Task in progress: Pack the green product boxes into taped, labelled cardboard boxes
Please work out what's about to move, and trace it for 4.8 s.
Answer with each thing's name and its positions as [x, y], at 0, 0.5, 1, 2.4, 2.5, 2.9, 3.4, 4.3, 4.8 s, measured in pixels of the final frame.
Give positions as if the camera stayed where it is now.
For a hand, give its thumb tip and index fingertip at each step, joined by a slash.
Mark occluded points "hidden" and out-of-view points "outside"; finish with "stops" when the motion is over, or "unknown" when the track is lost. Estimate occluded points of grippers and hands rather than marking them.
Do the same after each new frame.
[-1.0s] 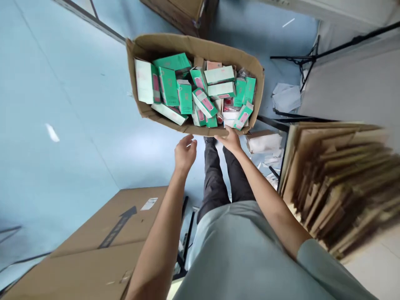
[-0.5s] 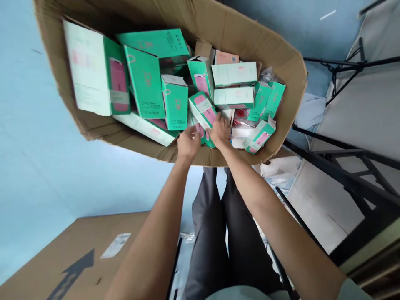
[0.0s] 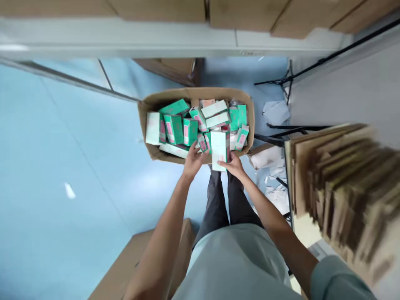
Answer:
green product box with pink picture: [219, 150] outside outside outside outside outside outside outside outside
left hand: [208, 151]/[198, 143] outside/[351, 265] outside outside outside outside outside outside outside
right hand: [216, 161]/[223, 156] outside/[315, 273] outside outside outside outside outside outside outside

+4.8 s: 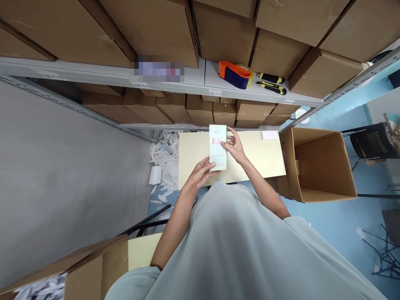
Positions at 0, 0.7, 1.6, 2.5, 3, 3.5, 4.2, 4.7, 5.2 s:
green product box with pink picture: [217, 148] [218, 146] [219, 147] [218, 149] [214, 148] [214, 155] [208, 155] [193, 151] [188, 146]
left hand: [216, 163]/[216, 157] [220, 160]/[210, 153] [220, 162]/[210, 156] [206, 160]/[205, 160] [203, 154]/[207, 159] [193, 146]/[203, 153] [201, 143]/[199, 143] [185, 164]/[183, 163] [181, 162]/[182, 159]

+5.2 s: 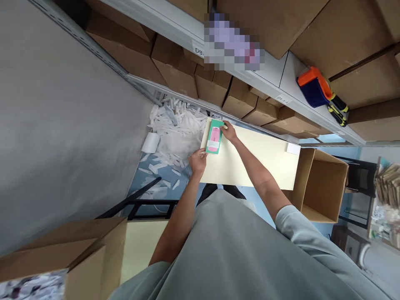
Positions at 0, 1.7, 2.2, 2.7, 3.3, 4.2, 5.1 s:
small cardboard box with white label: hidden outside outside outside [263, 189] [269, 167] [270, 162]
left hand: [206, 154]/[207, 150] outside outside outside [250, 210]/[234, 197] [254, 168]/[249, 161] [263, 175]/[259, 163]
right hand: [216, 124]/[220, 121] outside outside outside/[248, 268] [295, 186]/[292, 177] [289, 183]/[281, 179] [281, 182]/[279, 172]

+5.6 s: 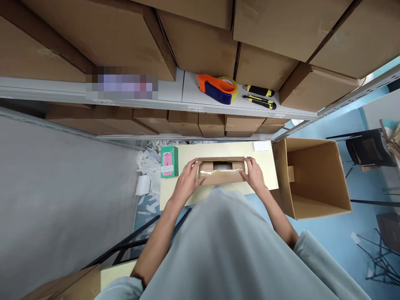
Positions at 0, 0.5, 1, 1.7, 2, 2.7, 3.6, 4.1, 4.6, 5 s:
small cardboard box with white label: [220, 170] [222, 171] [222, 171] [227, 170] [225, 163] [220, 166] stops
orange and blue tape dispenser: [217, 88] [217, 88] [217, 88] [217, 88] [217, 88] [217, 88] [213, 131] [209, 148] [207, 167] [220, 175]
left hand: [204, 175]/[204, 161] [204, 170]/[203, 171] [204, 172]/[203, 172] [209, 171]/[209, 170] [206, 165]/[207, 163] [209, 142]/[210, 143] [205, 150]/[205, 146] [190, 167]/[188, 154] [174, 172]/[184, 170] [195, 170]/[200, 171]
right hand: [242, 171]/[242, 157] [242, 169]/[240, 168] [242, 170]/[240, 167] [245, 168]/[244, 166] [242, 162]/[241, 159] [225, 126]/[226, 122] [208, 146]/[210, 137] [202, 163]/[205, 154] [217, 181]/[217, 169] [219, 188]/[224, 181]

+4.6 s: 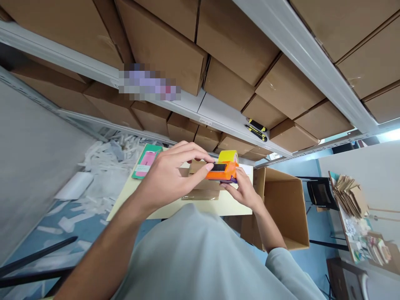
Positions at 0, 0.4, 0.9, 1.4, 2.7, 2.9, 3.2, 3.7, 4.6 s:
orange and blue tape dispenser: [223, 169] [218, 184] [222, 184] [215, 176] [231, 178] [248, 181] [250, 183] [241, 160] [223, 110]
left hand: [210, 164]/[213, 166] [205, 172]/[205, 175] [186, 176]/[183, 179] [186, 175]/[184, 178] [190, 177]/[187, 178] [191, 177]/[187, 178] [191, 178]/[187, 177] [192, 177]/[188, 178] [224, 135]/[227, 121]
right hand: [218, 186]/[219, 177] [215, 196]/[216, 191] [221, 190]/[229, 191] [212, 180]/[222, 181] [226, 183]/[233, 185] [244, 183]/[249, 187] [246, 189]/[252, 189] unknown

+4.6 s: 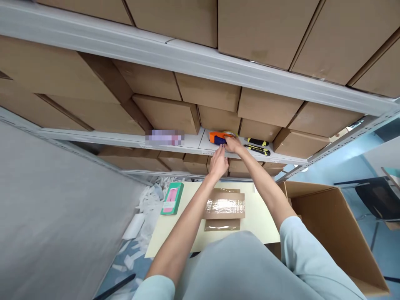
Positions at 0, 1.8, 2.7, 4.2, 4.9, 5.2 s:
small cardboard box with white label: [224, 208] [227, 200] [223, 207] stops
left hand: [226, 160]/[226, 147] [209, 215]/[209, 208] [200, 205]/[203, 201] [202, 218]/[199, 210] [199, 217]/[199, 207] [199, 219]/[199, 207]
right hand: [225, 145]/[225, 141] [245, 212]/[246, 203] [247, 203]/[242, 205] [241, 214]/[245, 208] [236, 211]/[242, 207] [235, 212]/[241, 207]

